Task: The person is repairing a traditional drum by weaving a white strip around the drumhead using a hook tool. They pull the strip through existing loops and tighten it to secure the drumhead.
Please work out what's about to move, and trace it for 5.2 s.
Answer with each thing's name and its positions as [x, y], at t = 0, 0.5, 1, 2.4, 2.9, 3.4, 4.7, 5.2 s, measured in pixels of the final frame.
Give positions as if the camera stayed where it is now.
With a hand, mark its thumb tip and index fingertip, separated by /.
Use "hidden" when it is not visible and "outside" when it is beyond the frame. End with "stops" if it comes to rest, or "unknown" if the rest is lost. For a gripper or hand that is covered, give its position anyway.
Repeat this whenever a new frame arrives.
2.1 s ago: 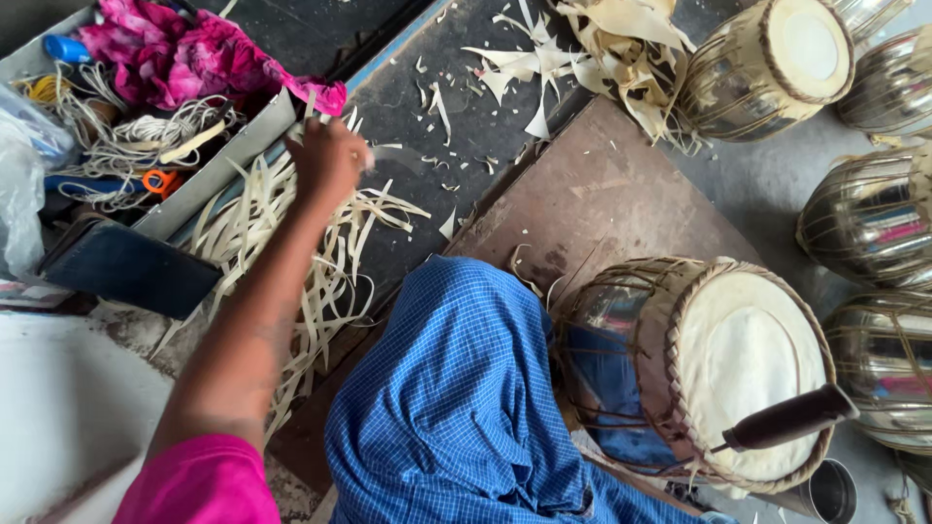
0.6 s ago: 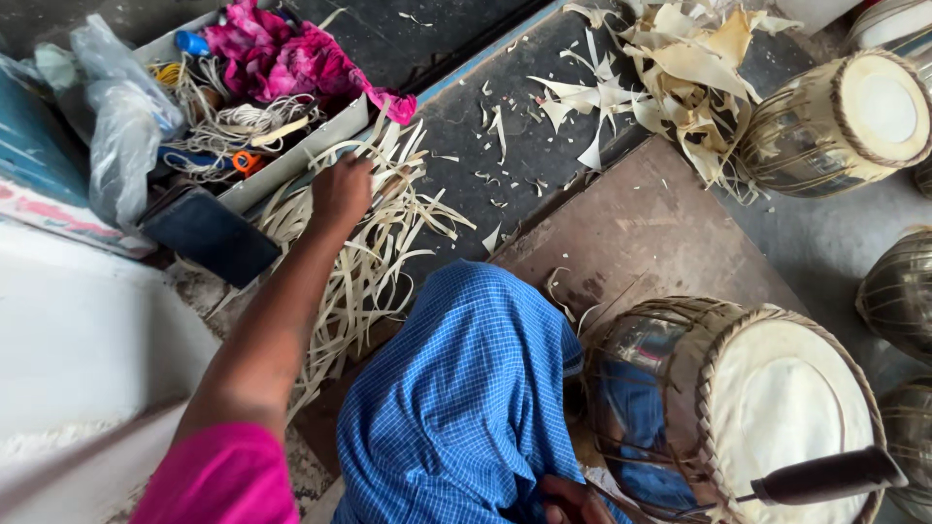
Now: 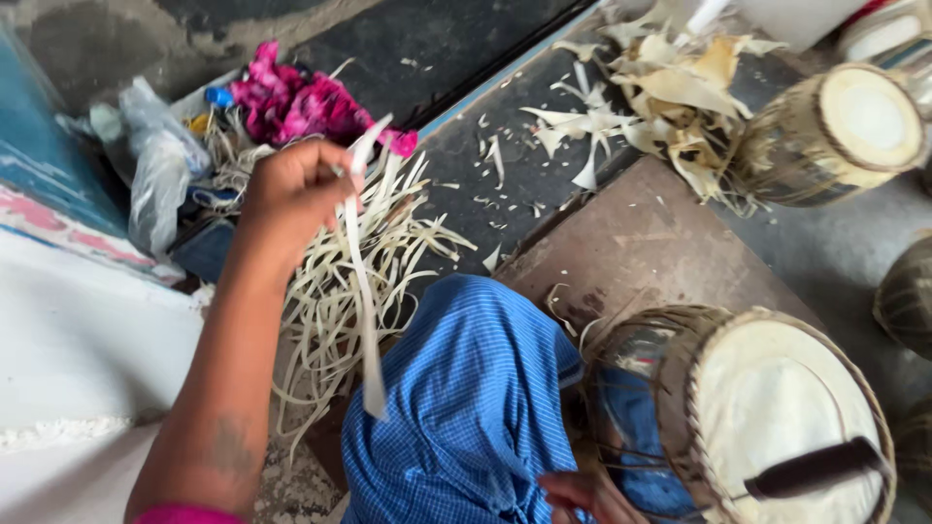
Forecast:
awl with dark wooden handle: [805, 472] [805, 472] [805, 472] [805, 472] [789, 484] [781, 453] outside outside
white hide strip: [358, 265] [530, 367] [572, 500] outside outside hidden outside outside
left hand: [356, 177]/[357, 163] [544, 314]/[541, 310] [630, 459]/[622, 459] outside/[647, 523] [643, 523]/[637, 517] outside/[704, 511] [704, 514]/[744, 489] [711, 506]/[734, 490]
right hand: [554, 487]/[546, 471] [539, 475]/[508, 464] outside outside [815, 456]/[855, 438] [762, 447]/[782, 432] outside [745, 507]/[749, 504]

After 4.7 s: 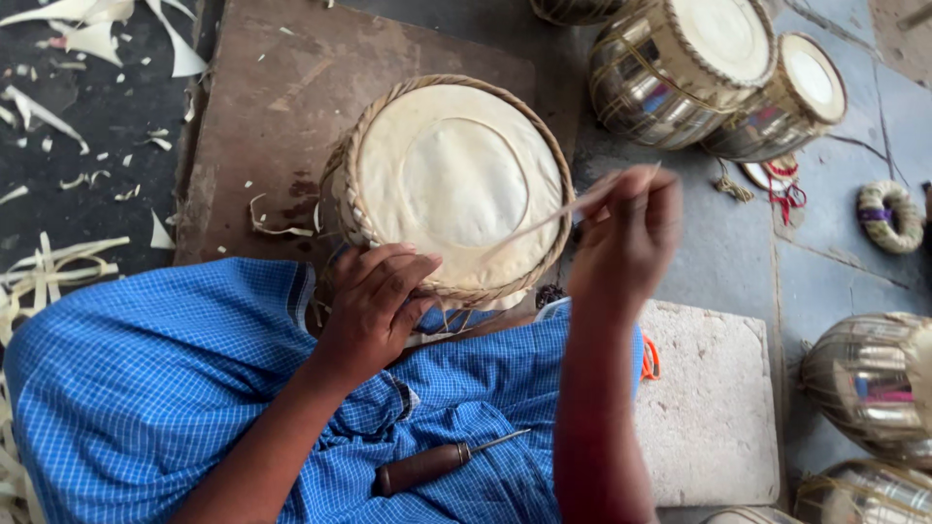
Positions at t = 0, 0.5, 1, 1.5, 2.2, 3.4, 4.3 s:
awl with dark wooden handle: [433, 466] [433, 466] [433, 466] [440, 480] [646, 206] [495, 151] [474, 195]
white hide strip: [561, 213] [554, 278] [583, 242] [471, 181] [491, 191] [490, 193] hidden
left hand: [438, 296]/[442, 254] [438, 285]/[443, 260] [459, 270]/[449, 257] [443, 278]/[441, 268] [425, 305]/[440, 286] [461, 315]/[459, 287] [429, 281]/[425, 252]
right hand: [632, 182]/[615, 188] [475, 258]/[475, 253] [484, 254]/[497, 242] [428, 490]/[447, 464] [634, 200]/[667, 181] [564, 122]/[538, 155] [543, 147]/[532, 131]

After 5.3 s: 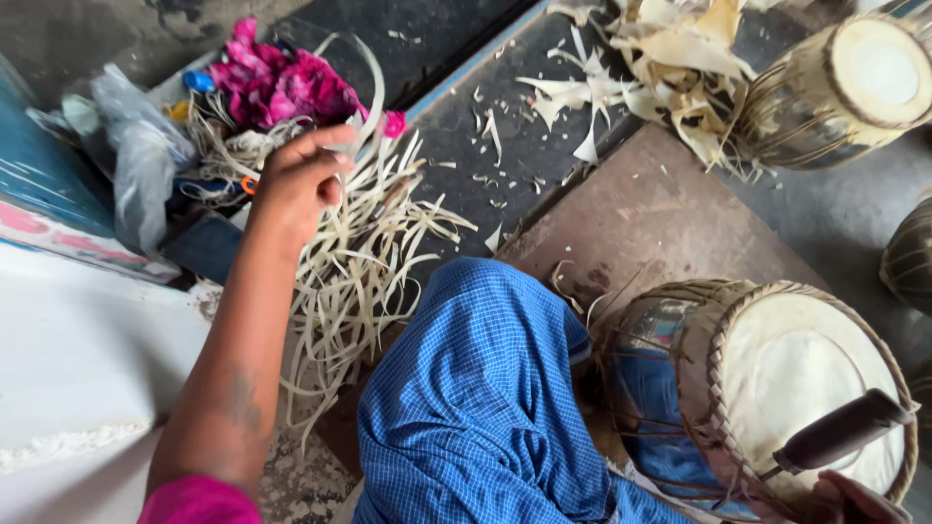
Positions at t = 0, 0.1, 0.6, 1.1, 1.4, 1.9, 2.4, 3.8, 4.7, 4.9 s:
white hide strip: [367, 124] [406, 121] [584, 329] [615, 470] outside outside outside hidden outside outside
left hand: [351, 156]/[355, 132] [360, 170]/[377, 146] [627, 369]/[623, 358] [662, 514]/[649, 498] outside [685, 385]/[691, 376] [712, 381]/[717, 372] outside [692, 503]/[701, 496] [690, 505]/[697, 501]
right hand: [829, 470]/[831, 462] [817, 472]/[820, 458] [616, 435]/[616, 394] outside outside outside outside outside outside outside

